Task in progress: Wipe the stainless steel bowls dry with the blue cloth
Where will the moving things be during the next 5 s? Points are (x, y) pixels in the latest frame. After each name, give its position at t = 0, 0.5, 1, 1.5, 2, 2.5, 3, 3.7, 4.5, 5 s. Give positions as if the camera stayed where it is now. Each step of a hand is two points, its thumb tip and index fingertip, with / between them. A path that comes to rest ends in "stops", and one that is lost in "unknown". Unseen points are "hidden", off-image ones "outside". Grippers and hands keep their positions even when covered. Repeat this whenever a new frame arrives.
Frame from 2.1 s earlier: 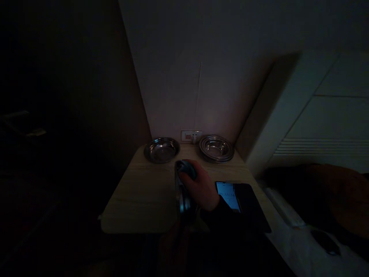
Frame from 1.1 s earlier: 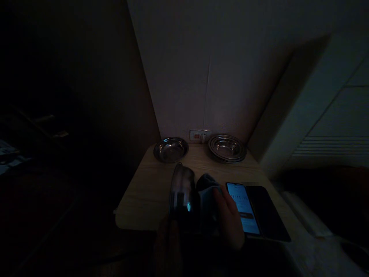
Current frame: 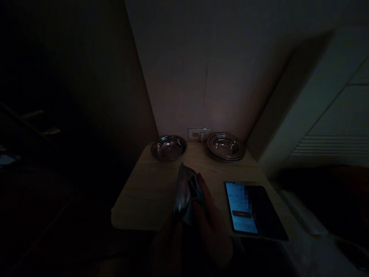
blue cloth: (194, 196) (192, 173) (195, 187) (191, 185) (192, 174) (184, 165) (192, 191) (183, 190) (182, 189) (179, 168)
left hand: (177, 220)/(178, 211) (182, 222)/(182, 215) (186, 220)/(187, 210) (185, 219)/(186, 211) (185, 220)/(187, 214) (175, 219)/(174, 213) (177, 221)/(176, 213) (184, 223)/(184, 218) (181, 225)/(181, 219) (182, 223)/(181, 219)
right hand: (194, 187)/(195, 165) (196, 183)/(193, 165) (195, 190)/(196, 166) (192, 183)/(188, 163) (192, 182)/(188, 162) (186, 166)/(181, 158) (196, 191)/(192, 172) (188, 198)/(183, 177) (179, 197)/(178, 168) (177, 177)/(176, 160)

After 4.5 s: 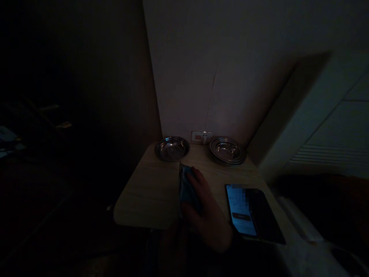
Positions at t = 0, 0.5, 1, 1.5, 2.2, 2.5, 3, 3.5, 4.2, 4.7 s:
blue cloth: (188, 189) (185, 170) (190, 179) (192, 194) (191, 190) (188, 186) (192, 180) (187, 178) (187, 182) (190, 181)
left hand: (183, 226)/(182, 221) (184, 224)/(182, 221) (175, 226)/(173, 213) (179, 216)/(177, 210) (188, 217)/(188, 209) (186, 213)/(185, 208) (188, 215)/(189, 209) (186, 211)/(188, 206) (186, 212)/(186, 206) (189, 214)/(188, 207)
right hand: (185, 197)/(184, 169) (183, 178)/(181, 162) (188, 180)/(186, 164) (190, 200)/(195, 174) (192, 192)/(196, 166) (187, 189)/(190, 164) (188, 187)/(190, 163) (185, 186)/(186, 163) (187, 188)/(186, 165) (188, 188)/(187, 166)

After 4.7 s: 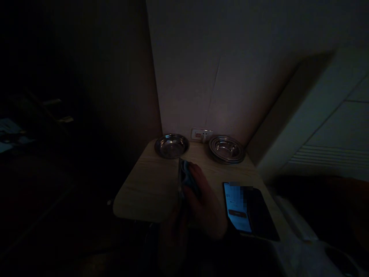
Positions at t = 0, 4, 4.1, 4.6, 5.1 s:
stainless steel bowl: (182, 190) hidden (174, 191) stops
blue cloth: (187, 179) (204, 195) (202, 193) (188, 187) (189, 190)
right hand: (185, 186)/(185, 164) (198, 211)/(193, 198) (196, 210)/(190, 198) (183, 204)/(177, 196) (185, 206)/(178, 199)

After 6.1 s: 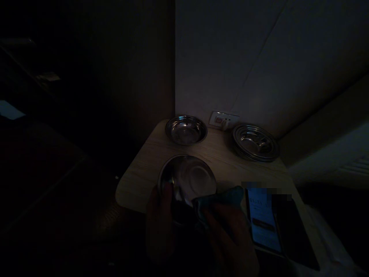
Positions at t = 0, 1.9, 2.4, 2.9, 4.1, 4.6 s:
stainless steel bowl: (187, 188) hidden (200, 189) (197, 195) (197, 196) (198, 198)
blue cloth: (218, 204) (214, 180) (226, 201) (227, 201) (226, 210) (233, 222)
right hand: (213, 224)/(203, 208) (212, 194)/(202, 182) (211, 202)/(200, 192) (224, 224)/(212, 210) (211, 203)/(199, 190) (220, 203)/(207, 191)

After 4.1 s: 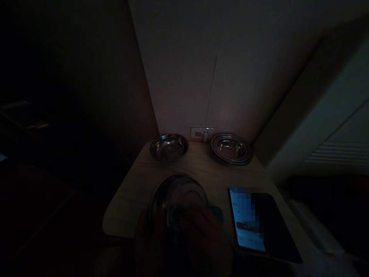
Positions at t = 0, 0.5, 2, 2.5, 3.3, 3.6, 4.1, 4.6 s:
stainless steel bowl: (179, 208) (179, 209) (183, 206) (190, 206) (188, 204) (186, 208) (187, 205) (193, 202)
blue cloth: (195, 215) (202, 224) (195, 192) (204, 194) (204, 192) (201, 199) (200, 189) (209, 209)
left hand: (162, 208)/(161, 206) (163, 207)/(161, 207) (176, 212)/(170, 214) (186, 219)/(179, 220) (187, 217)/(176, 218) (182, 217)/(173, 220) (185, 215)/(176, 216) (192, 215)/(189, 214)
right hand: (181, 211)/(172, 201) (190, 210)/(179, 201) (195, 208)/(185, 197) (207, 214)/(193, 202) (212, 210)/(199, 199) (206, 208)/(195, 197) (206, 208)/(192, 198) (217, 215)/(206, 202)

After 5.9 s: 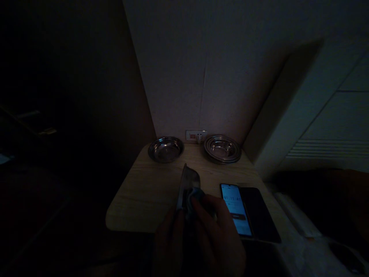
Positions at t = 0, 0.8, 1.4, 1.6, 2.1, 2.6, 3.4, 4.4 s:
blue cloth: (195, 201) (194, 193) (190, 197) (191, 192) (191, 196) (186, 198) (200, 191) (194, 181)
left hand: (185, 230)/(180, 218) (182, 208)/(186, 207) (179, 209)/(186, 208) (179, 208)/(186, 208) (178, 209)/(181, 207) (182, 210)/(189, 209) (180, 210)/(178, 206) (185, 214)/(188, 212)
right hand: (200, 219)/(192, 200) (192, 203)/(185, 195) (183, 206)/(177, 199) (186, 201)/(179, 193) (182, 204)/(177, 195) (187, 197)/(182, 187) (200, 199)/(196, 187) (193, 192)/(188, 184)

